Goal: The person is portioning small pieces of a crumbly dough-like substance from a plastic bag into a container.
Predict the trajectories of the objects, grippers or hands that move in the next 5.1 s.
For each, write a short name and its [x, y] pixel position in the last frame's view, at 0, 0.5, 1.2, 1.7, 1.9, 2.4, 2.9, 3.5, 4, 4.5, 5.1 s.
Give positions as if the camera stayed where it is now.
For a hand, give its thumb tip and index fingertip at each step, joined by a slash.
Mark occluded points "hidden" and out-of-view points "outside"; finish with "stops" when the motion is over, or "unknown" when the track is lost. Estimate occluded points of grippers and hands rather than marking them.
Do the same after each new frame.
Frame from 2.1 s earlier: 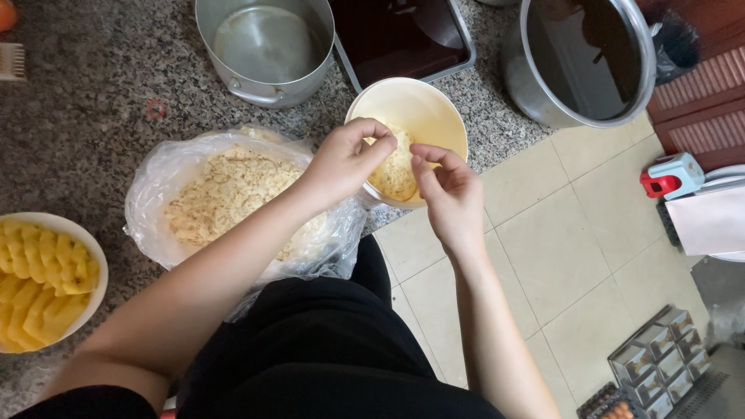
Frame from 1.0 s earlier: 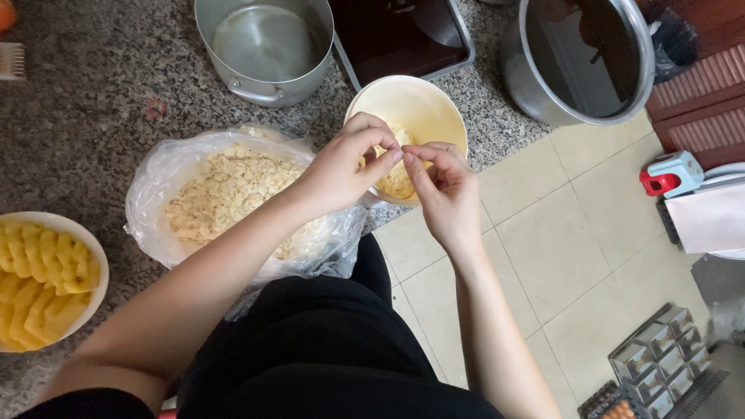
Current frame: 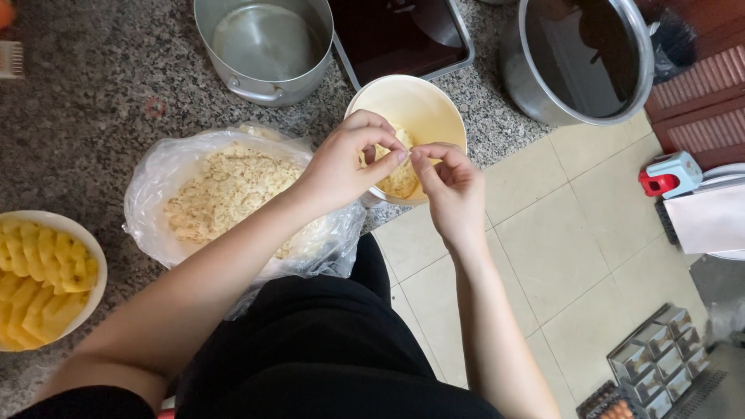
small pale dough piece: hidden hidden hidden hidden hidden [358, 144] [380, 125] [409, 114] [424, 111] stops
left hand: [398, 157]/[397, 154] [393, 152]/[392, 148] [276, 193]/[284, 187] [273, 207]/[269, 200] [267, 195]/[264, 190] [357, 141]/[352, 129] [376, 128]/[382, 111] [398, 111]/[412, 104] [418, 119]/[417, 115] stops
right hand: [416, 157]/[415, 155] [431, 152]/[425, 152] [430, 162]/[421, 139] [403, 166]/[394, 157] [405, 166]/[395, 157] [394, 157]/[389, 150] [390, 138]/[387, 138] [422, 118]/[417, 118] [426, 112]/[425, 112] [432, 113]/[425, 109] [425, 117]/[423, 118]

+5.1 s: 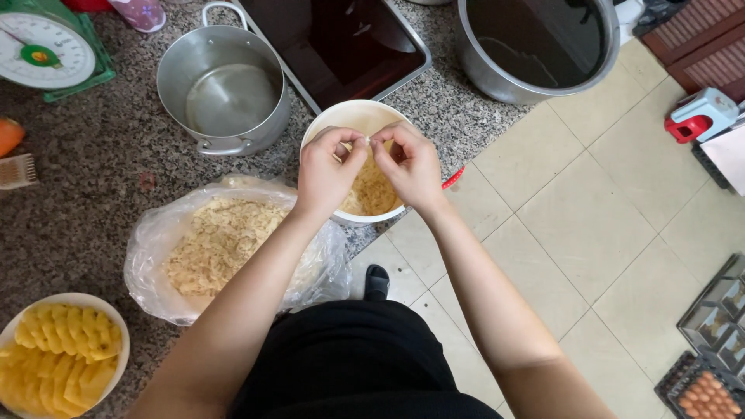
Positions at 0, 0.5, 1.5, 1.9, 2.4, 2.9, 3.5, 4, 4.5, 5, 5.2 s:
small pale dough piece: [368, 140] [365, 137] [365, 135] [354, 133] [362, 137] [354, 134] [349, 130] [357, 134] [368, 127] [364, 134] [365, 134]
left hand: [363, 144]/[363, 141] [366, 147]/[365, 144] [358, 140]/[357, 136] [348, 142]/[356, 126] [355, 145]/[347, 120] [347, 140]/[342, 118] [340, 137]/[332, 116] [353, 143]/[351, 115] [353, 144]/[356, 136] [359, 142]/[358, 137] [359, 143]/[358, 137]
right hand: [376, 143]/[373, 144] [373, 141]/[371, 141] [382, 137]/[382, 138] [383, 141]/[378, 138] [375, 142]/[373, 140] [381, 139]/[380, 140] [386, 136]/[387, 155] [368, 141]/[368, 140] [378, 132]/[378, 134] [369, 139]/[368, 138] [368, 138]/[368, 138]

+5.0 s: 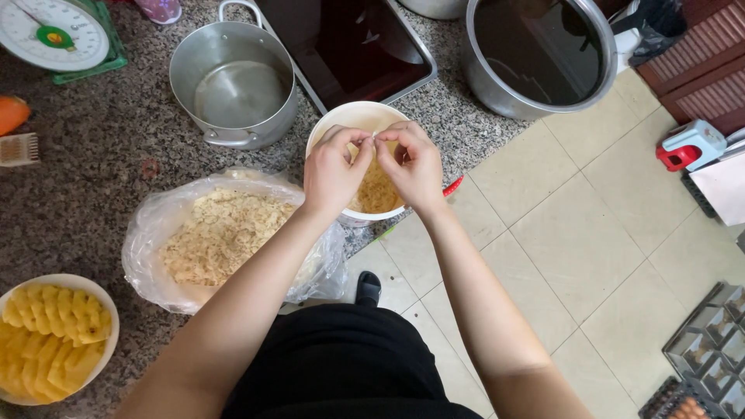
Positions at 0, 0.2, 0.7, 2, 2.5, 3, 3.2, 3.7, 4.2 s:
left hand: [368, 144]/[367, 139] [369, 145]/[368, 139] [362, 140]/[362, 136] [353, 133]/[361, 128] [364, 141]/[362, 140] [362, 141]/[359, 140] [362, 141]/[359, 141] [361, 143]/[358, 142] [356, 145]/[364, 133]
right hand: [378, 141]/[377, 141] [377, 141]/[377, 141] [394, 135]/[394, 137] [382, 137]/[382, 138] [378, 142]/[377, 143] [393, 142]/[393, 143] [380, 143]/[386, 141] [385, 138]/[387, 139] [385, 143]/[379, 142]

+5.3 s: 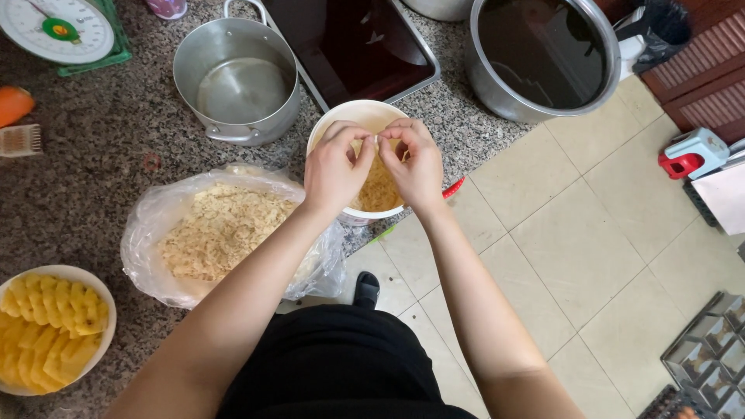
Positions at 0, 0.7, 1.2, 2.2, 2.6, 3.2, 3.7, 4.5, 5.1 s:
left hand: [370, 142]/[370, 140] [369, 147]/[365, 146] [368, 146]/[368, 140] [267, 219]/[272, 200] [295, 258]/[303, 237] [251, 251]/[256, 245] [306, 258]/[310, 225] [246, 254]/[231, 218] [242, 242]/[234, 242]
right hand: [380, 141]/[380, 139] [389, 135]/[389, 136] [383, 143]/[380, 137] [395, 139]/[384, 132] stops

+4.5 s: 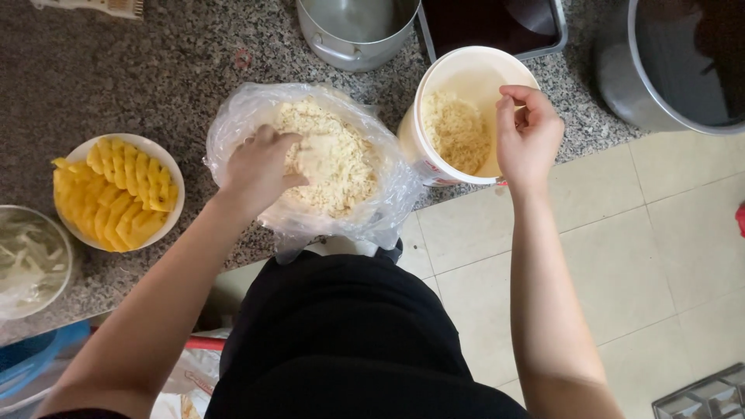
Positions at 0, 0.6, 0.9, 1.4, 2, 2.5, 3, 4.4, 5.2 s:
small pale dough piece: hidden hidden hidden [419, 105] [493, 88] [478, 81] [483, 88] [484, 89] hidden
left hand: [304, 181]/[298, 141] [302, 168]/[293, 166] [288, 162]/[288, 162] [410, 107]/[411, 98] [477, 86]/[478, 82] [468, 80]/[466, 79] [474, 84]/[472, 83] [471, 87]/[467, 86] [469, 88]/[469, 85]
right hand: [510, 100]/[501, 91] [508, 101]/[500, 93] [509, 102]/[501, 93] [500, 105]/[496, 94] [506, 97]/[504, 98] [520, 102]/[515, 105] [486, 96]/[487, 88] [492, 98]/[496, 95] [493, 98]/[494, 93]

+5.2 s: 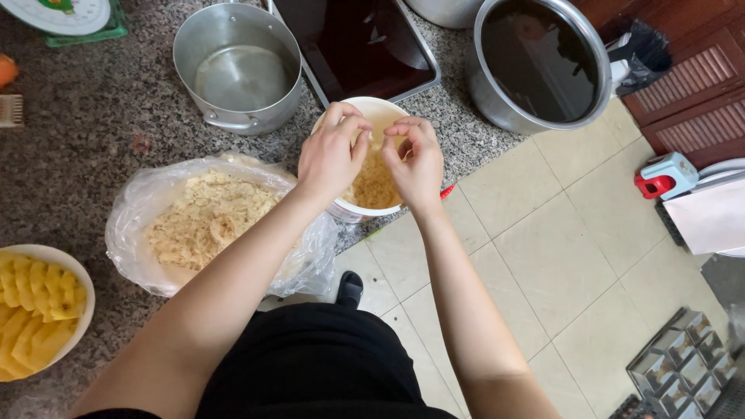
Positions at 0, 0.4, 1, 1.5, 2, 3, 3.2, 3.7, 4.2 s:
small pale dough piece: hidden hidden hidden hidden [231, 221] [381, 127] stops
left hand: [365, 135]/[364, 132] [372, 130]/[358, 140] [239, 198]/[241, 190] [253, 248]/[229, 235] [226, 225]/[225, 218] [377, 123]/[381, 124] [383, 126]/[381, 126] [383, 130]/[381, 131] [373, 124]/[374, 125]
right hand: [387, 139]/[387, 135] [394, 128]/[388, 132] [386, 132]/[389, 140] [387, 135]/[386, 139] [387, 133]/[387, 138] [390, 131]/[388, 136] [389, 136]/[388, 136] [389, 133]/[388, 134] [404, 132]/[402, 132]

